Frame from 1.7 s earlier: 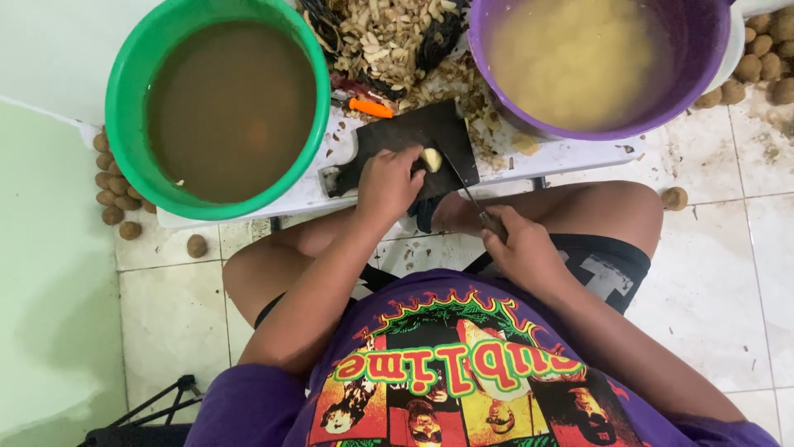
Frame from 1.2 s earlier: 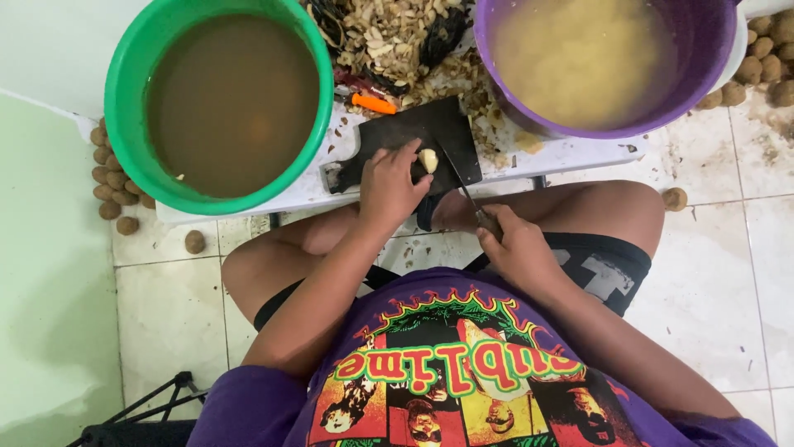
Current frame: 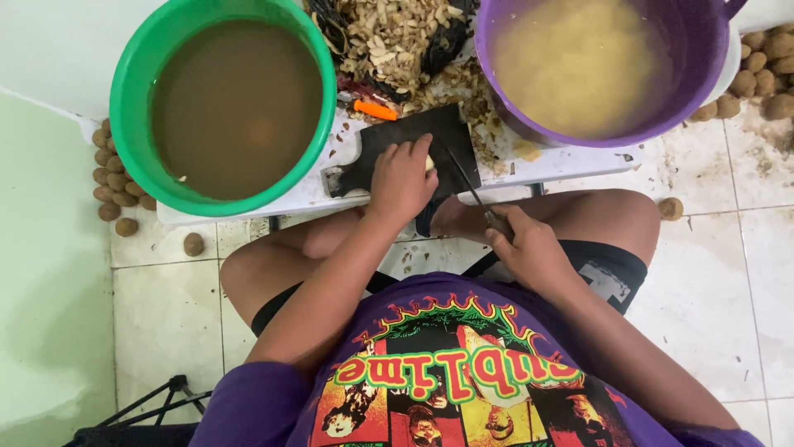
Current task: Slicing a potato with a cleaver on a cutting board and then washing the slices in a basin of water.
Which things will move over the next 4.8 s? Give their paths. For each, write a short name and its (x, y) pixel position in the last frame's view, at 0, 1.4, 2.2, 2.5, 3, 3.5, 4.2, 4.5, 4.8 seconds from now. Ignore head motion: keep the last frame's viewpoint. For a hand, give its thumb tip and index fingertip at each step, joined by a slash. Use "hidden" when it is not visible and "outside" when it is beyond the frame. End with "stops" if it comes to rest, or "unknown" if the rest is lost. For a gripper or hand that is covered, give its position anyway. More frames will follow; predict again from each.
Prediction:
cleaver with wooden handle: (476, 197) (459, 201) (457, 201) (459, 201) (461, 198) (462, 198) (458, 200) stops
left hand: (432, 171)/(428, 137) (407, 169)/(411, 147) (419, 170)/(411, 159) (429, 168)/(414, 148) (424, 168)/(412, 144) (422, 172)/(418, 140) (409, 172)/(409, 149) (420, 173)/(419, 157) (417, 173)/(418, 161)
right hand: (490, 229)/(495, 210) (476, 237)/(479, 218) (475, 239)/(479, 219) (476, 239)/(481, 218) (479, 237)/(483, 214) (478, 235)/(484, 215) (474, 238)/(479, 219) stops

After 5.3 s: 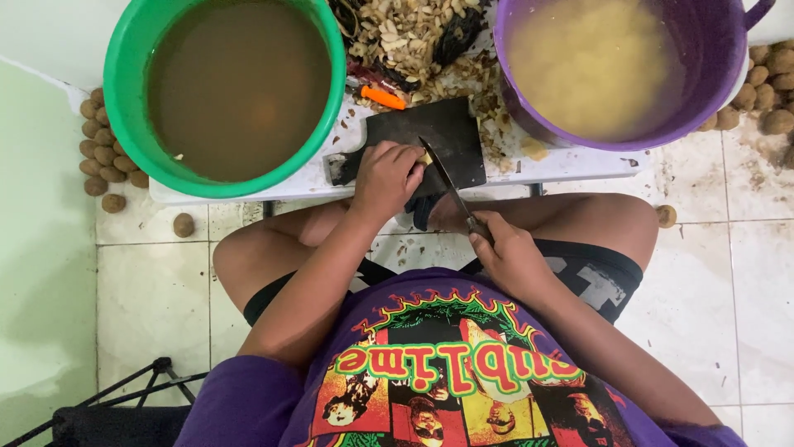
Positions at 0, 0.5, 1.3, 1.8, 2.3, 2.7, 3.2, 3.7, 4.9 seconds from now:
cleaver with wooden handle: (457, 197) (456, 195) (456, 195) (458, 199) (456, 198) (454, 202) (458, 203) (469, 196) (471, 207)
left hand: (420, 164)/(422, 155) (421, 164)/(424, 153) (422, 161)/(423, 153) (422, 160)/(423, 153) (422, 161)/(422, 153) (424, 159)/(424, 154) (423, 160)/(423, 155) (420, 165)/(441, 124) (405, 165)/(419, 140)
right hand: (475, 235)/(476, 216) (475, 237)/(477, 219) (476, 235)/(477, 217) (477, 239)/(479, 222) (474, 240)/(476, 221) (466, 237)/(469, 222) (471, 244)/(478, 227) (492, 240)/(495, 211) (495, 222)/(482, 213)

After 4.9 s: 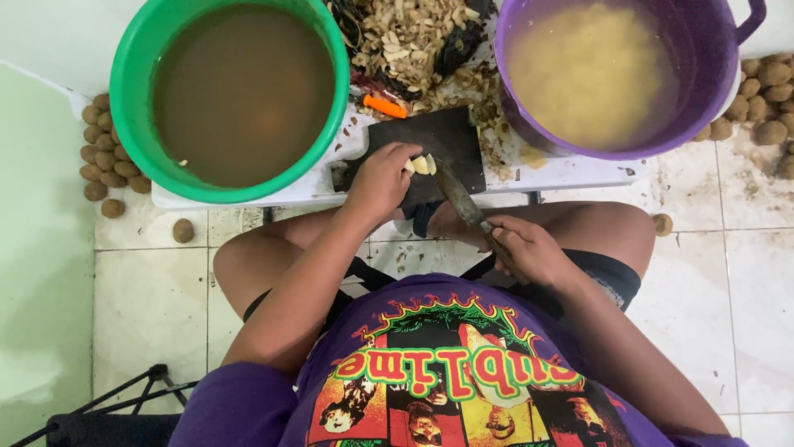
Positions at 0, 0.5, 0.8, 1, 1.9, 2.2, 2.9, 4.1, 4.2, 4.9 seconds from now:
cleaver with wooden handle: (471, 214) (465, 211) (463, 211) (476, 206) (496, 195) (484, 195) (477, 204) (471, 199) (464, 190) (449, 164)
peeled potato piece: (422, 164) (419, 167) (419, 164) (438, 152) (483, 114) (469, 124) (458, 144) hidden hidden hidden
left hand: (406, 172)/(421, 147) (405, 176)/(420, 153) (406, 177)/(419, 143) (405, 178)/(413, 139) (416, 176)/(408, 181) (414, 172)/(406, 178) (469, 114)/(476, 72) (436, 141)/(444, 111) (406, 159)/(409, 135) (402, 181)/(407, 161)
right hand: (496, 228)/(483, 220) (493, 224)/(479, 219) (490, 222)/(477, 217) (494, 227)/(485, 219) (505, 233)/(491, 217) (496, 229)/(481, 218) (483, 234)/(477, 231) (478, 234)/(481, 216) (477, 234)/(479, 202) (488, 195)/(486, 170)

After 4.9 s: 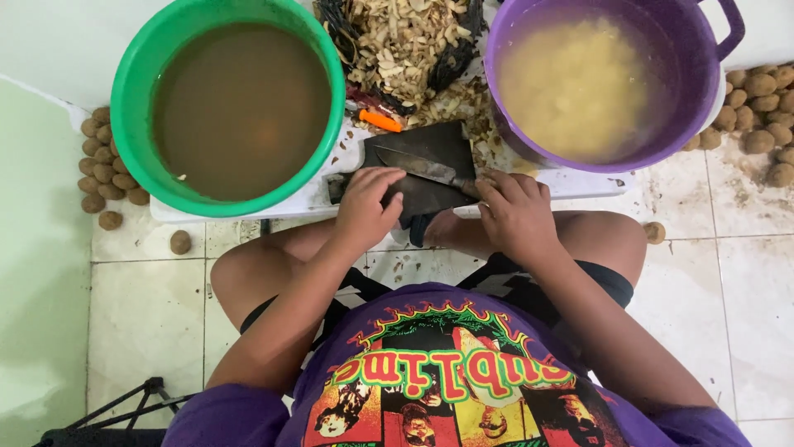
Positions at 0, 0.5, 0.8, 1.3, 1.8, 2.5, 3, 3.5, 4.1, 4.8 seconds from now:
cleaver with wooden handle: (444, 176) (470, 186) stops
bunch of potato slices: (576, 87) (576, 87) (576, 87) (576, 87) (572, 104) (565, 92) (566, 95) (564, 92) (569, 86) (571, 84)
left hand: (399, 193)/(403, 174) (419, 216)/(421, 187) (419, 206)/(426, 182) (419, 201)/(425, 181) (541, 92)/(559, 69) (517, 97)/(532, 87) (519, 96)/(532, 87) (523, 87)/(546, 71) (520, 133)/(515, 112) (554, 97)/(547, 103)
right hand: (483, 206)/(480, 182) (486, 214)/(485, 190) (576, 150)/(572, 130) (563, 131)/(559, 138) (580, 53)/(566, 64) (603, 53)/(593, 47) (608, 49)/(597, 36) (607, 55)/(591, 45) (585, 122)/(589, 110) (559, 91)/(571, 87)

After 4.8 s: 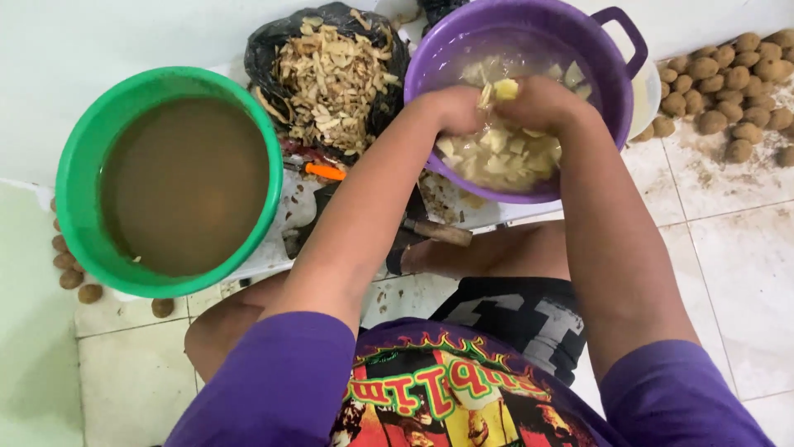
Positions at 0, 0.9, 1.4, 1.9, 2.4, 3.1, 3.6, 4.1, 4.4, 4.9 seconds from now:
bunch of potato slices: (499, 114) (500, 117) (497, 96) (497, 97) (497, 97) (497, 93) (494, 98) (492, 107) (495, 129) (486, 124)
left hand: (484, 130)/(482, 132) (470, 164)/(482, 89) (483, 115)/(480, 118) (474, 101)/(485, 96) (460, 101)/(470, 107) (473, 101)/(474, 103) (481, 99)/(479, 110) (455, 110)/(480, 88) (470, 167)/(484, 119) (473, 166)/(478, 140)
right hand: (489, 122)/(502, 114) (485, 145)/(495, 151) (501, 111)/(505, 119) (511, 94)/(514, 104) (529, 94)/(518, 84) (514, 68)/(510, 95) (521, 80)/(518, 90) (524, 143)/(521, 148) (482, 164)/(501, 167) (483, 159)/(483, 141)

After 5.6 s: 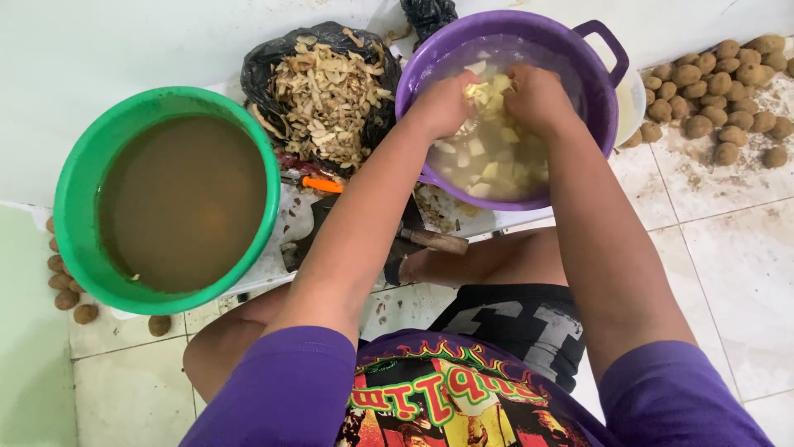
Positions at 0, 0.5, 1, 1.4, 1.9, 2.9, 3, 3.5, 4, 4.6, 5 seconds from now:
left hand: (455, 107)/(481, 81) (455, 99)/(483, 82) (463, 98)/(471, 83) (476, 110)/(465, 112) (460, 108)/(478, 86) (478, 104)/(470, 108) (481, 107)/(468, 110) (477, 106)/(480, 103) (483, 101)/(481, 102) (471, 114)/(478, 104) (470, 109)/(476, 99)
right hand: (519, 94)/(508, 94) (513, 101)/(503, 89) (519, 94)/(503, 90) (504, 97)/(513, 104) (492, 83)/(512, 102) (487, 97)/(490, 103) (488, 92)/(491, 106) (489, 99)/(487, 91) (488, 103)/(492, 89) (500, 83)/(491, 88) (510, 95)/(489, 97)

